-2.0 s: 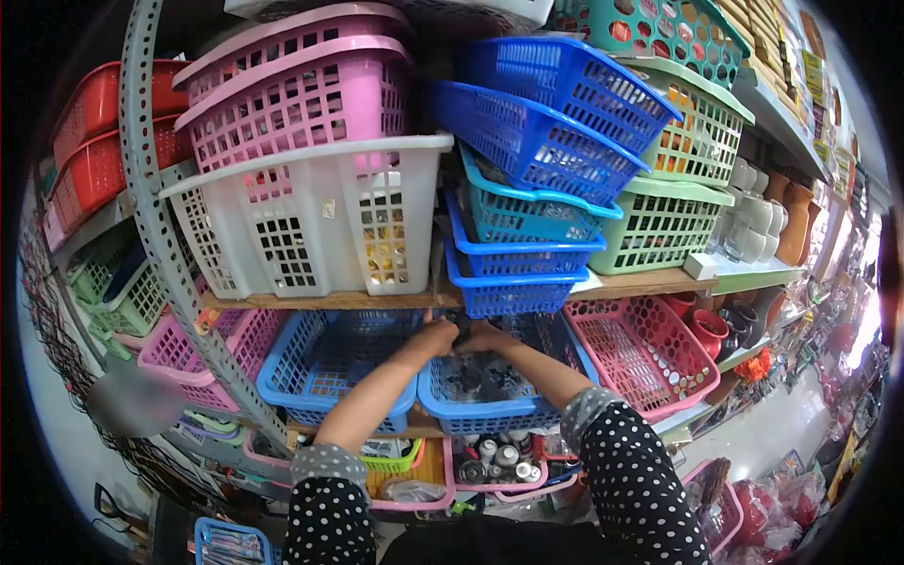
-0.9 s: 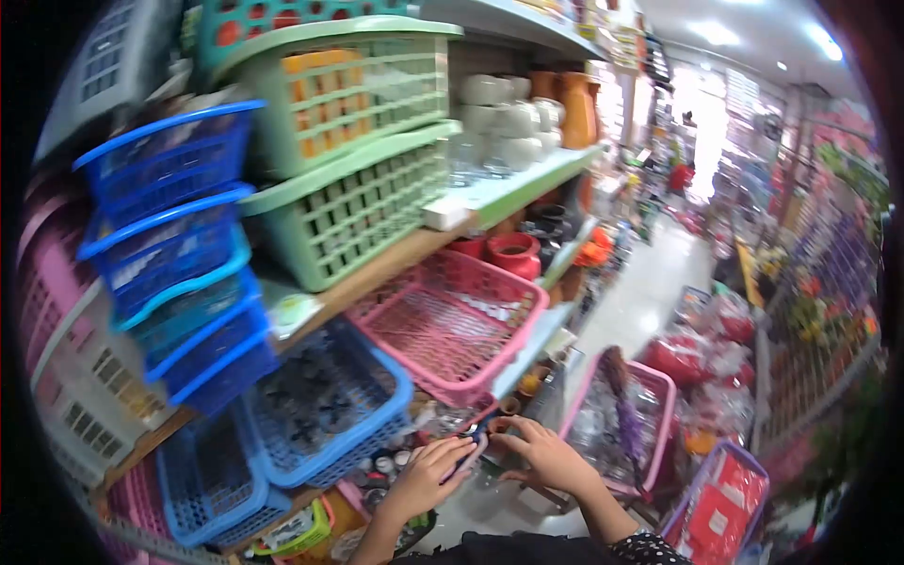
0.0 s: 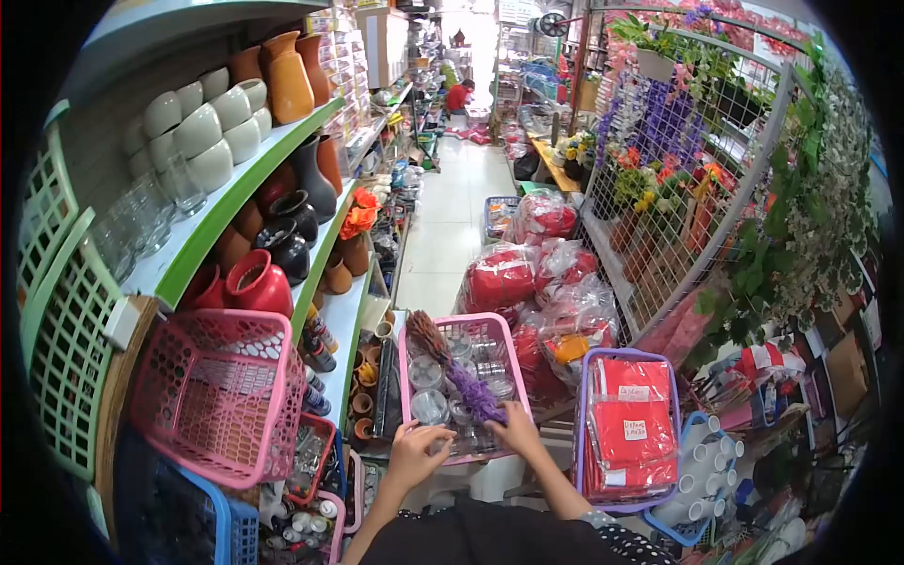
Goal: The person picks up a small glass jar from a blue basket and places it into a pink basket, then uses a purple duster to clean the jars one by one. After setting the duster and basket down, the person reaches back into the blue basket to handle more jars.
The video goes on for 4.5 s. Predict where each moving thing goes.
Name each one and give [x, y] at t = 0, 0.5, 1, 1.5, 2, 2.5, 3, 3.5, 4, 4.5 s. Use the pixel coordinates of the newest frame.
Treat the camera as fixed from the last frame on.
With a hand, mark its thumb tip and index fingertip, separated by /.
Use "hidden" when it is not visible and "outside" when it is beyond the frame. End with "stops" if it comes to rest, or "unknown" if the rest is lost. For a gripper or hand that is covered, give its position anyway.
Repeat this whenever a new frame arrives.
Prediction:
purple and brown feather duster: [456, 371] [508, 369] [579, 381] [483, 372] [466, 388] [507, 346] [471, 373] [484, 355] [505, 290] [527, 287]
small clear glass jar: hidden hidden [492, 373] [447, 362] [437, 344] [459, 346] [457, 343] [448, 356] [467, 372] [478, 384]
left hand: [450, 444]/[449, 438] [483, 410]/[480, 401] [502, 394]/[500, 382] [439, 345]/[455, 339] [408, 351]/[423, 340] [433, 346]/[447, 334] [425, 351]/[440, 341] [423, 355]/[438, 344] [467, 398]/[471, 391] [461, 390]/[470, 380]
right hand: [489, 424]/[502, 408] [549, 431]/[553, 422] [587, 461]/[589, 457] [550, 437]/[548, 421] [558, 436]/[549, 418] [564, 428]/[560, 408] [547, 436]/[543, 416] [546, 427]/[542, 408] [503, 370]/[500, 377] [502, 373]/[505, 377]

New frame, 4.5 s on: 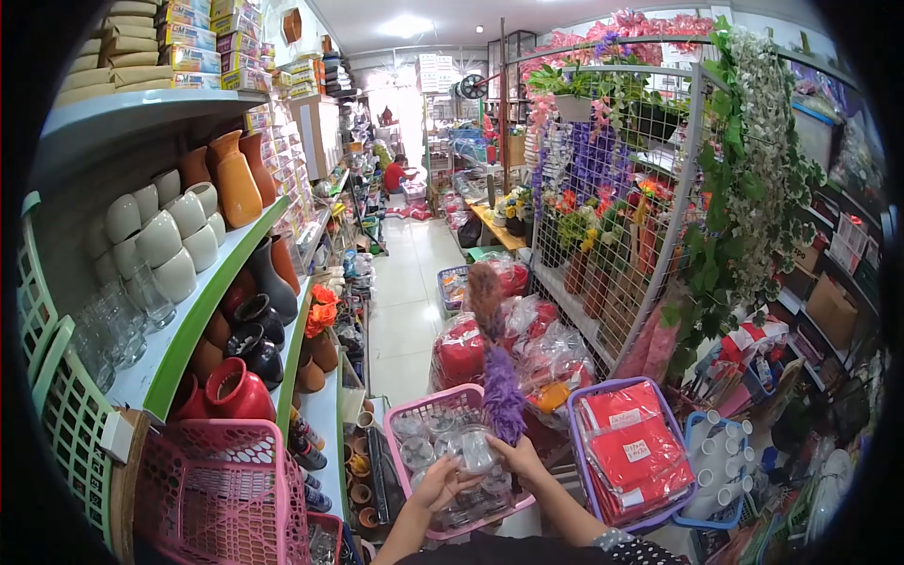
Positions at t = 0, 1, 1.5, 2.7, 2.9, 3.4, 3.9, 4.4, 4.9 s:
purple and brown feather duster: [496, 353] [466, 447] [477, 425] [461, 460] [483, 426] [479, 421] [493, 410] [465, 428] [460, 455]
small clear glass jar: [472, 452] [440, 421] [440, 433] [430, 424] [430, 426] [426, 423] [437, 415] [423, 428] [428, 424]
left hand: [457, 461]/[463, 450] [426, 436]/[430, 423] [432, 440]/[434, 427] [438, 439]/[430, 425] [436, 438]/[428, 424] [431, 432]/[424, 418] [433, 431]/[425, 413] [404, 419]/[417, 410] [416, 428]/[436, 416]
right hand: [492, 437]/[496, 440] [553, 483]/[543, 473] [552, 477]/[545, 467] [559, 490]/[555, 478] [561, 483]/[559, 471] [559, 477]/[558, 466] [570, 468]/[569, 458] [546, 474]/[546, 464] [556, 470]/[549, 458]

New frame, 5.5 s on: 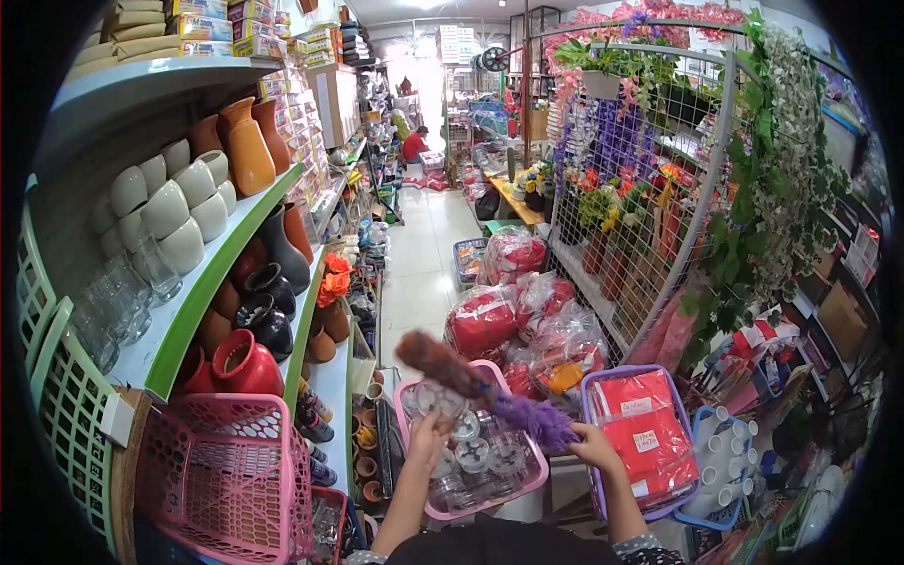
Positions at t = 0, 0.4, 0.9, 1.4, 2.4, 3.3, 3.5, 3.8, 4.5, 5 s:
purple and brown feather duster: [489, 397] [491, 375] [448, 421] stops
small clear glass jar: [439, 405] [449, 408] [421, 443] [432, 473] hidden hidden outside hidden hidden hidden
left hand: [436, 408]/[441, 411] [439, 414]/[436, 408] [415, 450]/[416, 446] [425, 483]/[424, 477] unknown
right hand: [568, 447]/[560, 435] [553, 433]/[550, 421] [500, 462]/[497, 438] [488, 459]/[485, 441] unknown

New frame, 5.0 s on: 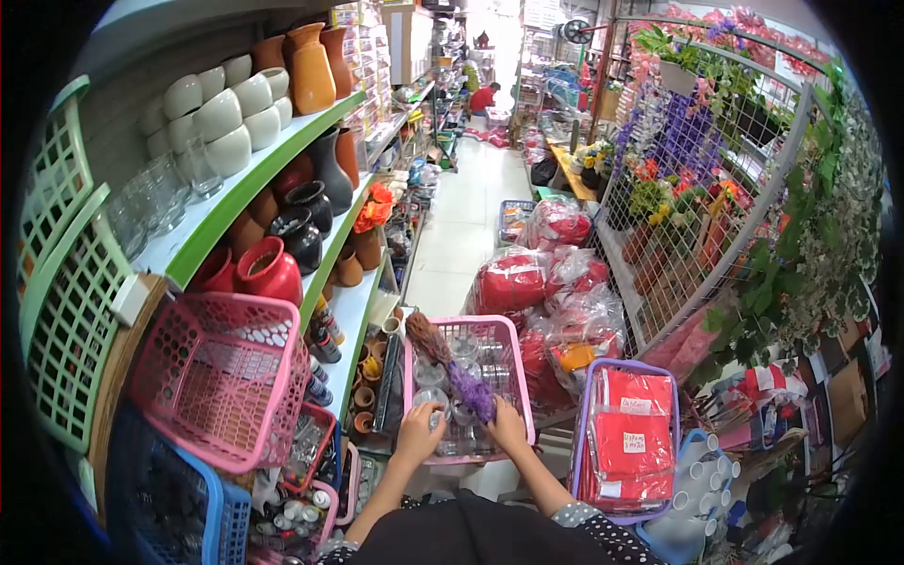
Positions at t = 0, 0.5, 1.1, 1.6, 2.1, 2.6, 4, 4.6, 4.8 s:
purple and brown feather duster: [452, 367] [511, 355] [502, 343] [513, 338] [470, 366] [492, 355] [511, 291] [532, 260] [541, 277]
small clear glass jar: [428, 371] [428, 371] [435, 340] [431, 328] [433, 346] [435, 343] [465, 346] [493, 334] [499, 336]
left hand: [442, 417]/[440, 408] [442, 351]/[418, 331] [448, 351]/[424, 330] [419, 318]/[443, 316] [420, 332]/[451, 332] [417, 331]/[445, 328] [440, 334]/[470, 329] [469, 348]/[481, 335] [475, 359]/[477, 339]
right hand: [490, 420]/[498, 396] [531, 420]/[541, 408] [520, 414]/[520, 407] [522, 409]/[520, 412] [519, 436]/[525, 415] [524, 435]/[528, 411] [506, 374]/[521, 360] [506, 340]/[516, 333] [531, 344]/[533, 349]

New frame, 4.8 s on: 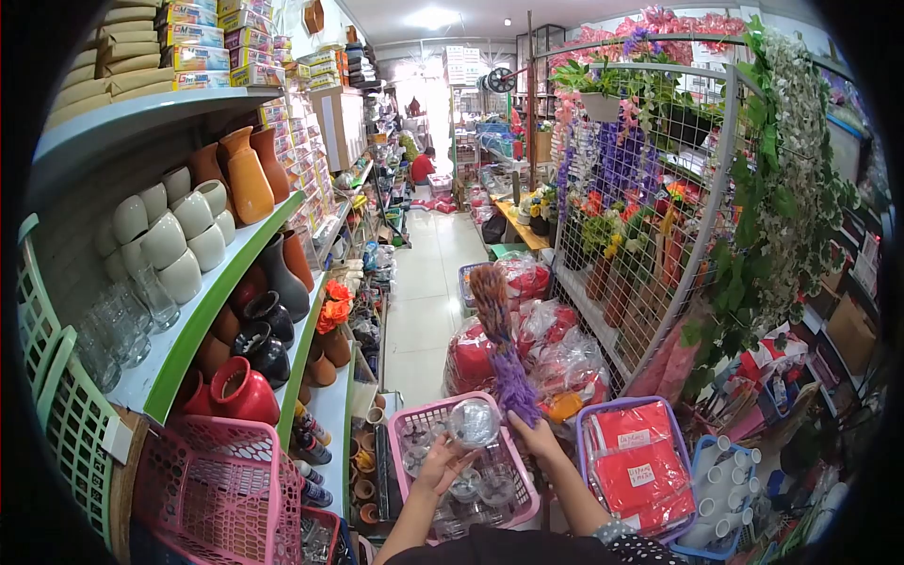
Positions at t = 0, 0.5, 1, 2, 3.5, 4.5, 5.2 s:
purple and brown feather duster: [504, 352] [470, 431] [488, 406] [488, 418] [458, 450] [457, 455] [478, 419]
small clear glass jar: [473, 422] [434, 425] [434, 419] [431, 428] [413, 425] [424, 421] [439, 426]
left hand: [456, 447]/[454, 426] [429, 440]/[430, 418] [426, 440]/[419, 415] [430, 438]/[423, 421] [424, 434]/[411, 422] [415, 430]/[424, 419] [417, 423]/[432, 412]
right hand: [507, 421]/[511, 425] [530, 482]/[533, 468] [532, 474]/[537, 461] [530, 476]/[537, 467] [527, 490]/[533, 475] [524, 493]/[526, 478] [529, 477]/[532, 463]

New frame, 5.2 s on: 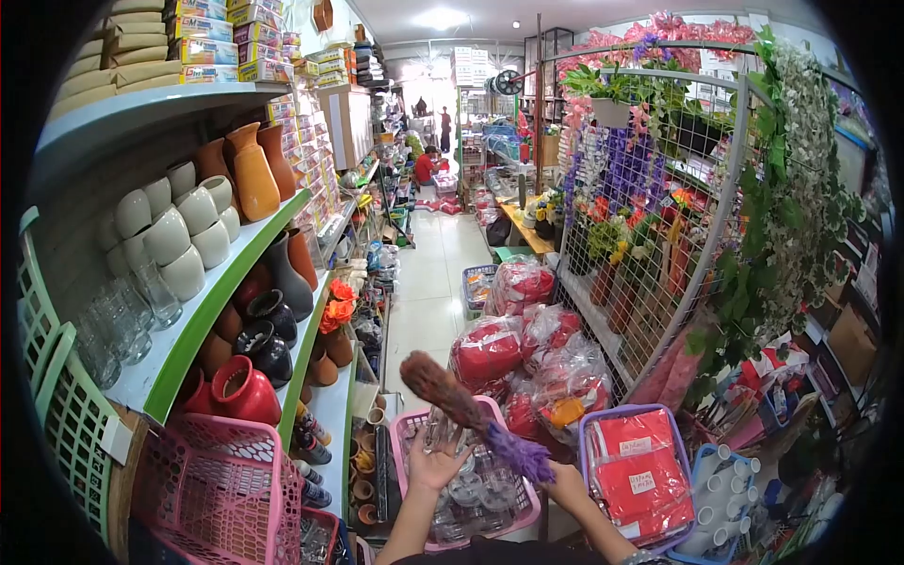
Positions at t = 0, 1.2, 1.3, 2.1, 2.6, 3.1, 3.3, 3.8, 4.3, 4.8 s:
purple and brown feather duster: [482, 424] [463, 440] [458, 445] stops
small clear glass jar: [444, 431] [431, 442] [428, 446] [434, 469] [440, 479] outside outside hidden hidden hidden
left hand: [421, 428]/[437, 417] [450, 449]/[437, 431] [443, 452]/[430, 436] [439, 474]/[428, 465] [438, 487]/[430, 474] outside outside unknown
right hand: [532, 483]/[535, 469] [521, 483]/[527, 471] [515, 489]/[519, 477] [483, 481]/[499, 463] [454, 499]/[451, 455] outside/[303, 562] outside unknown

